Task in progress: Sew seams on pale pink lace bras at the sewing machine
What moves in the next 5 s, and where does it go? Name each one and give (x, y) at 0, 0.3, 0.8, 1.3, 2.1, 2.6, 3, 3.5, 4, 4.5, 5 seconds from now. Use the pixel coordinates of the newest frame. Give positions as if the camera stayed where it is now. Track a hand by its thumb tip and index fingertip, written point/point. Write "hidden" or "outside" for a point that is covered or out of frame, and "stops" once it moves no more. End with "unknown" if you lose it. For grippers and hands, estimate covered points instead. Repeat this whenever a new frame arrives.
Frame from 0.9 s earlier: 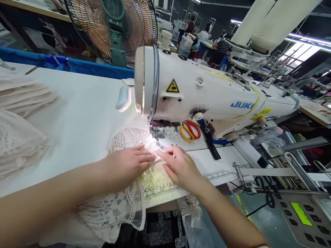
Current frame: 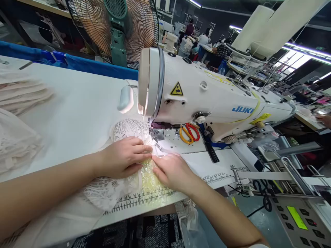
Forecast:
pale pink lace bra: (118, 165) (120, 154) (116, 147) (121, 145) (125, 161) (128, 160) (130, 152) (133, 148) (133, 147) (132, 144) (134, 134)
left hand: (143, 163)/(152, 161) (140, 152)/(151, 152) (139, 139)/(148, 140) (131, 136)/(140, 140) (139, 141)/(126, 139) (139, 144)/(142, 143) (138, 140)/(145, 138) (139, 136)/(143, 136) (133, 136)/(139, 139) (125, 163)/(138, 133) (125, 145)/(133, 121)
right hand: (154, 170)/(151, 158) (148, 167)/(150, 148) (144, 163)/(150, 143) (145, 165)/(150, 147) (134, 168)/(133, 157) (148, 163)/(145, 152) (153, 156)/(147, 145) (156, 155)/(151, 144) (161, 171)/(150, 160) (160, 167)/(150, 152) (161, 164)/(150, 139)

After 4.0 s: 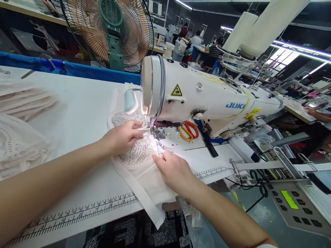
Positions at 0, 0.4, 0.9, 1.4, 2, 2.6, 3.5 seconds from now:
pale pink lace bra: (137, 146) (136, 144) (136, 136) (137, 133) (136, 134) (135, 128) (135, 131)
left hand: (136, 136)/(142, 138) (130, 161)/(140, 133) (129, 145)/(135, 122) (130, 135)/(134, 119) (147, 167)/(148, 147) (146, 153)/(148, 136) (147, 137)/(149, 139)
right hand: (165, 167)/(154, 158) (163, 163)/(153, 151) (164, 161)/(152, 139) (164, 162)/(154, 144) (164, 175)/(155, 173) (162, 165)/(156, 164) (162, 155)/(157, 155)

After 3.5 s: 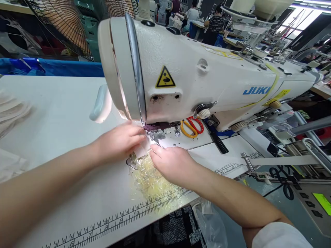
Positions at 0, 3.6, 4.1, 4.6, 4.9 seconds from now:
pale pink lace bra: (132, 131) (127, 111) stops
pale pink lace bra: hidden hidden (130, 202) (121, 227) (130, 199)

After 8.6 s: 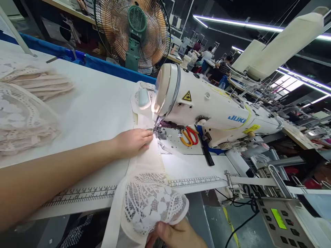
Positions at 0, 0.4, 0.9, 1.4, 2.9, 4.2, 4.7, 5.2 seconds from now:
pale pink lace bra: (147, 203) (147, 202) (144, 190) (136, 175) (126, 159) (125, 156) (123, 147) (122, 144)
left hand: (147, 146)/(152, 139) (148, 145)/(152, 138) (148, 139)/(152, 136) (149, 140)/(148, 141) (148, 144)/(151, 134) (149, 153)/(154, 155) (148, 142)/(154, 144) (149, 132)/(151, 134)

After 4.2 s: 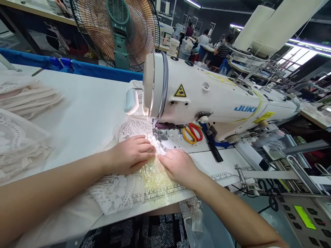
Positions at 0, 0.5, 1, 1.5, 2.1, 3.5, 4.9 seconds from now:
pale pink lace bra: (124, 165) (121, 155) (119, 151) (125, 149) (133, 164) (136, 148) (139, 131)
left hand: (148, 159)/(155, 160) (147, 146)/(154, 148) (147, 136)/(150, 136) (135, 147)/(129, 151) (133, 146)/(142, 141) (136, 135)/(144, 131) (130, 133)/(132, 119)
right hand: (164, 164)/(158, 158) (158, 161)/(155, 143) (155, 158)/(154, 142) (161, 165)/(158, 152) (157, 163)/(155, 168) (165, 161)/(158, 158) (152, 156)/(153, 141)

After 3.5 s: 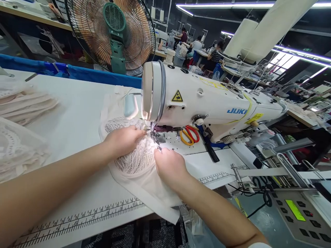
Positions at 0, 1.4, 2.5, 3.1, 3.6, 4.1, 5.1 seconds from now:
pale pink lace bra: (136, 152) (137, 136) (138, 136) (136, 128) (134, 126) (133, 122) (129, 109)
pale pink lace bra: (16, 143) (16, 143) (16, 143) (16, 143) (16, 143) (16, 143) outside
left hand: (135, 138)/(143, 134) (129, 136)/(131, 123) (151, 179)/(157, 170) (151, 164)/(153, 163) (149, 152)/(149, 153) (144, 144)/(145, 147) unknown
right hand: (164, 163)/(157, 160) (151, 159)/(152, 144) (172, 174)/(161, 173) (167, 166)/(155, 156) (165, 164)/(154, 145) (156, 168)/(152, 142) (155, 164)/(154, 153)

